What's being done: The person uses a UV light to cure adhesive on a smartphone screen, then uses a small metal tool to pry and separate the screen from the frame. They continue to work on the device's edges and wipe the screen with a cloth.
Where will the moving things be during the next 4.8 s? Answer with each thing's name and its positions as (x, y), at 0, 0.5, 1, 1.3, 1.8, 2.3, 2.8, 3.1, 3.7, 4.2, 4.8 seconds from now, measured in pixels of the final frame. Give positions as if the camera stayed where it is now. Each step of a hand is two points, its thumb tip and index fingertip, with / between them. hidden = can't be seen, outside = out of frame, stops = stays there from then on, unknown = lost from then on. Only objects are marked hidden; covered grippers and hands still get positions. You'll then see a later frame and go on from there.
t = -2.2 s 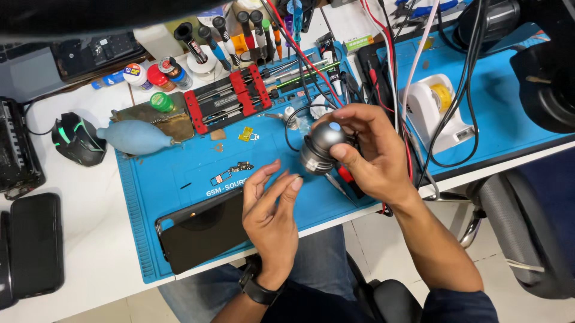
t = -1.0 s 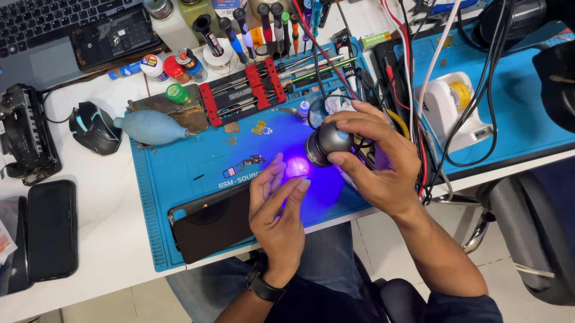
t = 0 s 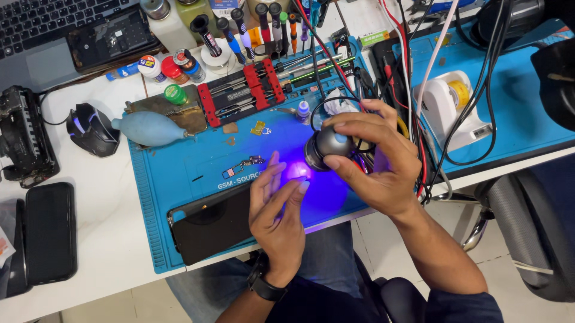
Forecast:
gray UV lamp: (329, 147) (327, 151) (323, 149) (319, 151) (307, 165) (294, 164) (295, 164) (304, 163) (299, 165) (297, 166) (317, 171)
long thin black button strip: (197, 179) (197, 179) (197, 179) (197, 179) (197, 179) (197, 179) (197, 179) (197, 179) (184, 178) hidden hidden
short black button piece: (304, 178) (302, 179) (300, 178) (297, 178) hidden hidden hidden hidden hidden hidden (290, 181)
left hand: (303, 185)/(303, 179) (303, 187)/(302, 183) (291, 183)/(299, 181) (280, 197)/(294, 187) (283, 189)/(289, 185) (265, 207)/(266, 207) (189, 196)/(186, 186) (197, 180)/(193, 178) (174, 181)/(183, 187) (182, 215)/(191, 210) (192, 228)/(183, 221)
right hand: (324, 159)/(340, 132) (326, 164)/(342, 133) (321, 152)/(336, 131) (318, 154)/(331, 136) (303, 171)/(314, 150) (289, 176)/(295, 153) (294, 166)/(300, 147) (302, 163)/(310, 148) (299, 163)/(307, 148) (298, 164)/(304, 149) (317, 174)/(325, 165)

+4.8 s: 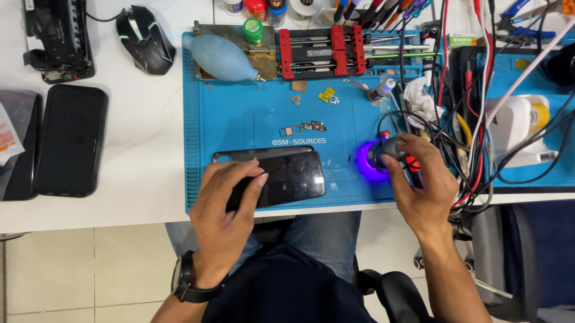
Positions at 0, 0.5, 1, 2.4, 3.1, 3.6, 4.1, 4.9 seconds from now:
long thin black button strip: hidden hidden (308, 210) hidden hidden hidden hidden (328, 149)
left hand: (262, 176)/(257, 166) (304, 202)/(297, 196) (302, 209)/(302, 201) (311, 109)/(306, 111) (312, 111)/(309, 110) (312, 111)/(311, 108) (313, 110)/(311, 109) (316, 150)/(319, 149)
right hand: (385, 157)/(400, 149) (329, 206)/(334, 189) (315, 211)/(318, 204) (342, 100)/(340, 95) (341, 98)/(335, 91) (338, 98)/(335, 94) (338, 98)/(335, 93) (365, 148)/(375, 141)

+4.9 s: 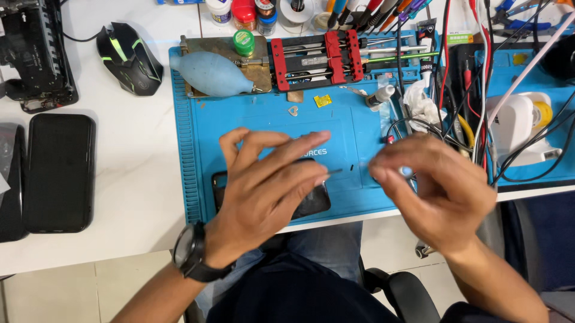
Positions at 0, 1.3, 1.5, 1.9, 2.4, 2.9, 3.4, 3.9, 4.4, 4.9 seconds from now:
long thin black button strip: (334, 172) (358, 249) (358, 249) (356, 247) (357, 248) (358, 248) (362, 252) (364, 255) (359, 252) (207, 217)
metal SIM ejector pin: hidden (368, 250) (372, 252) (374, 251) (377, 248) (385, 249) (369, 258) (367, 256) (429, 207) (363, 137)
left hand: (322, 175)/(325, 172) (318, 253)/(343, 246) (319, 253)/(345, 247) (320, 253)/(343, 247) (319, 253)/(345, 246) (320, 251)/(344, 248) (322, 255)/(347, 251) (329, 256)/(348, 254) (317, 254)/(345, 250) (203, 218)/(197, 223)
right hand: (373, 170)/(382, 161) (371, 258)/(376, 248) (379, 258)/(384, 250) (381, 258)/(390, 248) (381, 255)/(389, 247) (393, 254)/(403, 248) (376, 266)/(384, 260) (373, 268)/(382, 257) (445, 216)/(459, 207) (346, 108)/(341, 109)

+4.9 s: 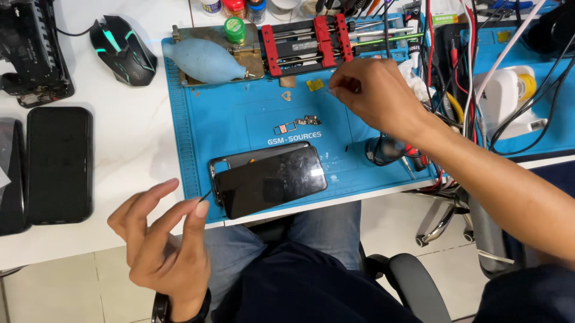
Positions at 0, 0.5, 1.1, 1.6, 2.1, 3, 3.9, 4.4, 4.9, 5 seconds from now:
gray UV lamp: (386, 148) (386, 148) (478, 142) (510, 169) (473, 177) (420, 145) (409, 138) stops
long thin black button strip: (206, 196) (240, 209) (365, 202) (403, 202) (398, 200) (358, 170) (349, 162) stops
metal SIM ejector pin: (356, 114) (323, 87) stops
left hand: (202, 197)/(196, 201) (233, 215)/(229, 217) (355, 209)/(355, 206) (394, 208)/(392, 204) (390, 200)/(391, 199) (345, 178)/(352, 182) (343, 169)/(345, 174) stops
right hand: (337, 89)/(332, 90) (361, 87)/(356, 79) (499, 143)/(516, 137) (533, 182)/(536, 156) (466, 203)/(512, 168) (401, 164)/(439, 146) (389, 154)/(418, 137) (393, 152)/(421, 135) stops

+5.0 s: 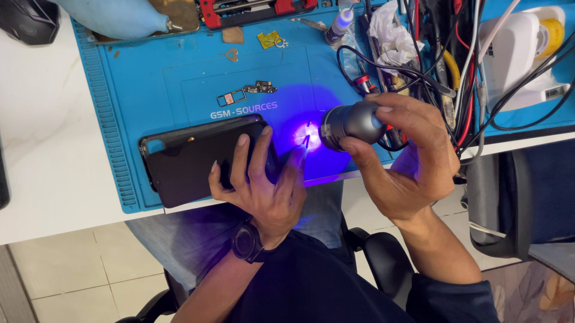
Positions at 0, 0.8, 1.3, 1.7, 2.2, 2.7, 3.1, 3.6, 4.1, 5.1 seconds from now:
gray UV lamp: (352, 126) (339, 119) (338, 120) (338, 121) (339, 121) (339, 118) (340, 122) (341, 124) (355, 132) (340, 140)
long thin black button strip: (306, 141) (303, 137) (303, 139) (304, 138) (304, 138) (304, 137) (304, 138) (303, 138) (303, 165) (188, 257)
left hand: (299, 150)/(299, 160) (295, 147)/(299, 153) (296, 146)/(299, 154) (296, 147)/(298, 155) (297, 146)/(300, 153) (295, 146)/(297, 158) (296, 148)/(299, 155) (296, 147)/(299, 155) (295, 174)/(298, 169) (177, 249)/(178, 257)
right hand: (348, 137)/(384, 116) (330, 130)/(364, 105) (329, 133)/(363, 107) (330, 133)/(364, 108) (332, 133)/(365, 108) (331, 131)/(366, 106) (332, 135)/(376, 111) (336, 139)/(373, 118) (355, 139)/(392, 104) (198, 266)/(198, 253)

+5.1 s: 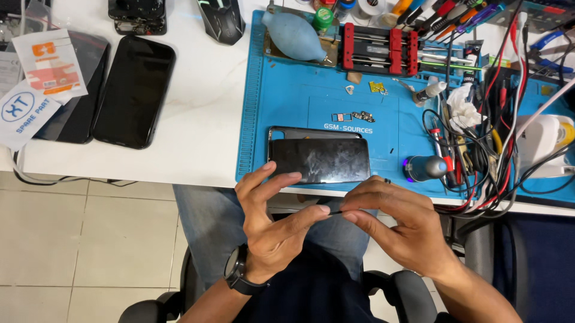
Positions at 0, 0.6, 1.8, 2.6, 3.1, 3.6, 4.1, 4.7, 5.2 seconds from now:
long thin black button strip: (335, 212) (287, 130) (294, 130) (294, 132) hidden hidden hidden hidden hidden
left hand: (319, 206)/(327, 210) (274, 121)/(278, 117) (290, 120)/(275, 132) (287, 127)/(280, 135) (273, 115)/(271, 137) (276, 121)/(271, 137) (285, 118)/(270, 136) (287, 125)/(282, 130) (283, 127)/(281, 131)
right hand: (348, 217)/(343, 210) (300, 130)/(302, 130) (301, 131)/(303, 128) (299, 132)/(301, 129) (301, 133)/(303, 132) (303, 132)/(304, 132) (397, 140)/(392, 132) (428, 168)/(434, 141) (433, 174)/(440, 167)

